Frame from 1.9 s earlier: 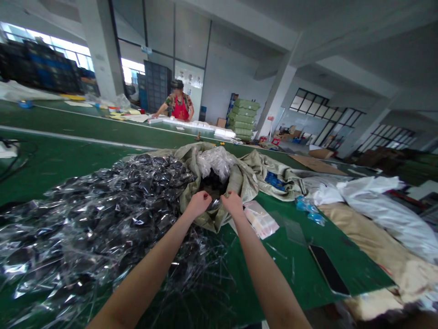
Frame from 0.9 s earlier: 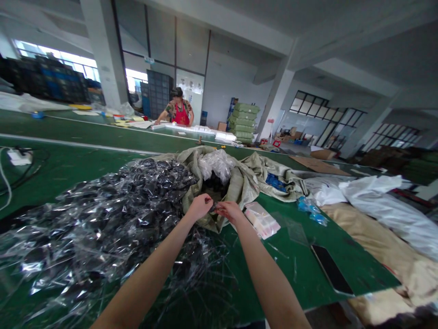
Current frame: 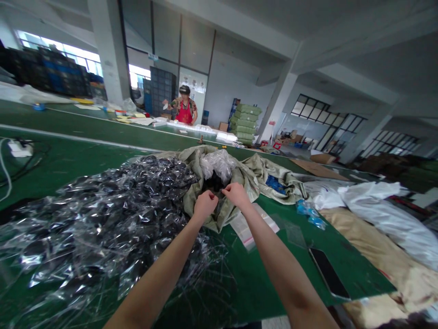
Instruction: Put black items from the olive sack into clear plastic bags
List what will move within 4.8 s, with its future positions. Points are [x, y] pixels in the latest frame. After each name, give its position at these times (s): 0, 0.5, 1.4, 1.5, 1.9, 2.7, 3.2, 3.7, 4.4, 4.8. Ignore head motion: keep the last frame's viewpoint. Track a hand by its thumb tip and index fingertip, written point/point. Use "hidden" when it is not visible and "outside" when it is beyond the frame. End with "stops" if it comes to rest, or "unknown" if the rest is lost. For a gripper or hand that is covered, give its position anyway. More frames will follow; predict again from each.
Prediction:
black item in a clear plastic bag: [219, 200] [216, 201] [216, 197] [216, 198] [216, 200] [217, 202] [218, 213] [217, 214] [220, 204] [226, 206]
left hand: [215, 197]/[215, 199] [212, 196]/[215, 195] [209, 190]/[210, 196] [210, 190]/[210, 197] [208, 191]/[209, 197] [209, 195]/[209, 201] [223, 202]/[225, 199] [217, 200]/[220, 204] [187, 179]/[184, 188] [217, 202]/[216, 202]
right hand: [223, 190]/[223, 195] [220, 188]/[221, 193] [224, 205]/[224, 203] [223, 204]/[223, 202] [227, 203]/[227, 205] [227, 199]/[225, 198] [224, 204]/[221, 200] [222, 206]/[217, 204] [233, 201]/[230, 200] [235, 198]/[234, 196]

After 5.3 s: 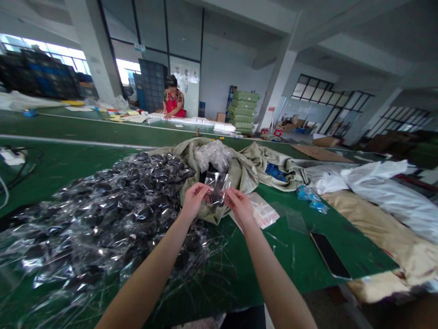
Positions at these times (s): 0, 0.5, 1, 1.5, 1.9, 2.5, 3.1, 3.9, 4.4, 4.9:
black item in a clear plastic bag: [217, 190] [216, 195] [216, 195] [218, 199] [218, 202] [222, 198] [226, 195] [224, 201] [176, 157] hidden
left hand: [208, 187]/[209, 190] [210, 189]/[207, 195] [210, 189]/[206, 196] [210, 192]/[210, 192] [211, 193]/[209, 194] [219, 193]/[214, 188] [220, 192]/[219, 198] [222, 202]/[216, 204] [183, 160]/[177, 160] [190, 156]/[182, 155]
right hand: [229, 191]/[228, 190] [229, 192]/[229, 195] [230, 192]/[230, 195] [231, 195]/[230, 192] [233, 196]/[230, 196] [237, 193]/[230, 193] [242, 188]/[238, 184] [231, 199]/[229, 199] [244, 202]/[244, 204] [237, 225]/[241, 219]

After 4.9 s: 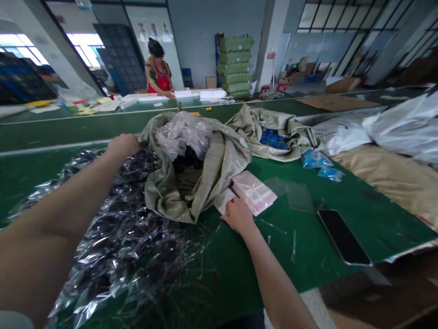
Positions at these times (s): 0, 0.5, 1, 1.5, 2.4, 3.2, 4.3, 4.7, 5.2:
clear self-seal plastic bag: hidden hidden hidden hidden [226, 204] [190, 190] [153, 197] [164, 202] [177, 202]
black oval item: hidden hidden [191, 180] [185, 189] hidden hidden hidden hidden hidden
left hand: [148, 142]/[137, 143] [190, 173]/[187, 169] [192, 184]/[188, 179] [184, 191]/[183, 189] [224, 201]/[223, 205] [170, 184]/[181, 187] [143, 187]/[148, 200] [145, 193]/[158, 192] [177, 212]/[180, 211]
right hand: [222, 217]/[227, 208] [221, 209]/[225, 204] [224, 208]/[226, 208] [224, 204]/[222, 205] [225, 209]/[226, 205] [206, 195]/[204, 193] [193, 209]/[188, 186] [181, 203]/[184, 207] [181, 205]/[194, 211]

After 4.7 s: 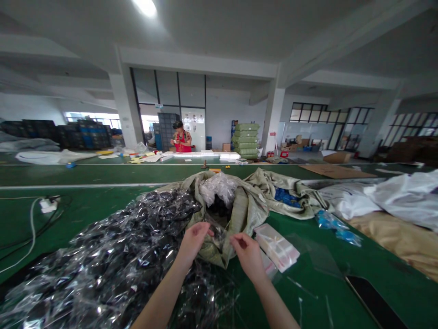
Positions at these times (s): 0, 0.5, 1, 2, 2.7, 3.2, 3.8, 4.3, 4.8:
clear self-seal plastic bag: [218, 236] [225, 237] [225, 241] [226, 257] [209, 245] [193, 226] [195, 229] [190, 227] [193, 225]
black oval item: hidden hidden hidden hidden hidden hidden [220, 221] [205, 231] [202, 234]
left hand: [211, 225]/[211, 229] [226, 245]/[226, 246] [220, 242]/[219, 250] [221, 251]/[215, 255] [202, 240]/[201, 245] [189, 230]/[188, 232] [194, 232]/[193, 234] [196, 231]/[196, 233] [197, 227]/[195, 234]
right hand: [232, 237]/[231, 243] [231, 239]/[236, 248] [233, 246]/[235, 243] [227, 254]/[226, 257] [216, 239]/[218, 243] [214, 224]/[213, 225] [216, 224]/[215, 222] [207, 238]/[211, 235] [202, 246]/[204, 232]

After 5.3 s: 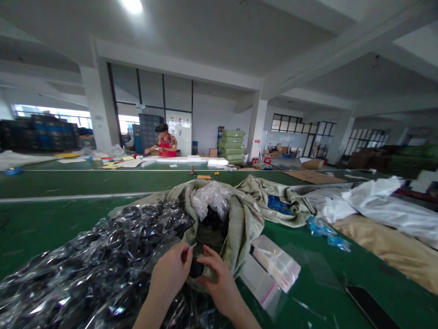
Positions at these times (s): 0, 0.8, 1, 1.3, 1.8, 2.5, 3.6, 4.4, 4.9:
clear self-seal plastic bag: [185, 249] [192, 247] [190, 248] [190, 247] [192, 244] [205, 230] [208, 263] [218, 251] [219, 244]
black oval item: [196, 268] [205, 257] [203, 260] [205, 260] [208, 255] [208, 238] [210, 264] [219, 259] [221, 252]
left hand: [189, 249]/[187, 259] [198, 252]/[198, 261] [196, 250]/[197, 259] [197, 251]/[198, 259] [203, 253]/[203, 259] [205, 256]/[202, 265] [200, 250]/[197, 251] [210, 246]/[211, 249] [209, 243]/[211, 242]
right hand: [202, 280]/[197, 261] [205, 270]/[206, 251] [205, 272]/[202, 253] [208, 272]/[201, 254] [208, 263]/[209, 249] [217, 248]/[215, 247] [216, 264]/[212, 257] [230, 258]/[228, 255] [233, 251]/[230, 256]

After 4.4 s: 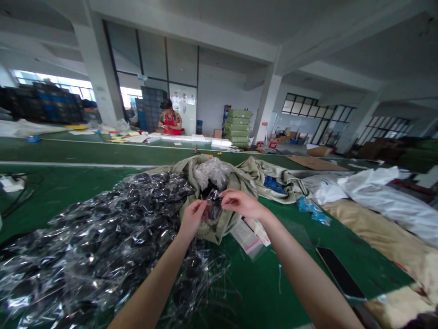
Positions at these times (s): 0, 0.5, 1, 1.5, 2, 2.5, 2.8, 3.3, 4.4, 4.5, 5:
clear self-seal plastic bag: [213, 206] [214, 201] [215, 203] [215, 211] [216, 217] [216, 214] [217, 217] [215, 212] [210, 210] stops
black oval item: [214, 211] [215, 207] [216, 209] [216, 217] [217, 222] [216, 220] [216, 222] [214, 218] [210, 216] stops
left hand: [207, 202]/[208, 207] [207, 200]/[208, 201] [208, 202]/[208, 202] [211, 207]/[212, 208] [214, 211]/[215, 212] [212, 210]/[211, 212] [215, 212]/[213, 213] [208, 207]/[206, 210] [203, 207]/[203, 210] stops
right hand: [222, 209]/[221, 208] [225, 206]/[222, 209] [224, 206]/[222, 208] [222, 212]/[222, 215] [225, 215]/[224, 218] [226, 214]/[226, 218] [226, 216]/[226, 219] [229, 210]/[229, 210] [223, 215]/[222, 216] [221, 217]/[220, 217] [218, 216]/[217, 219]

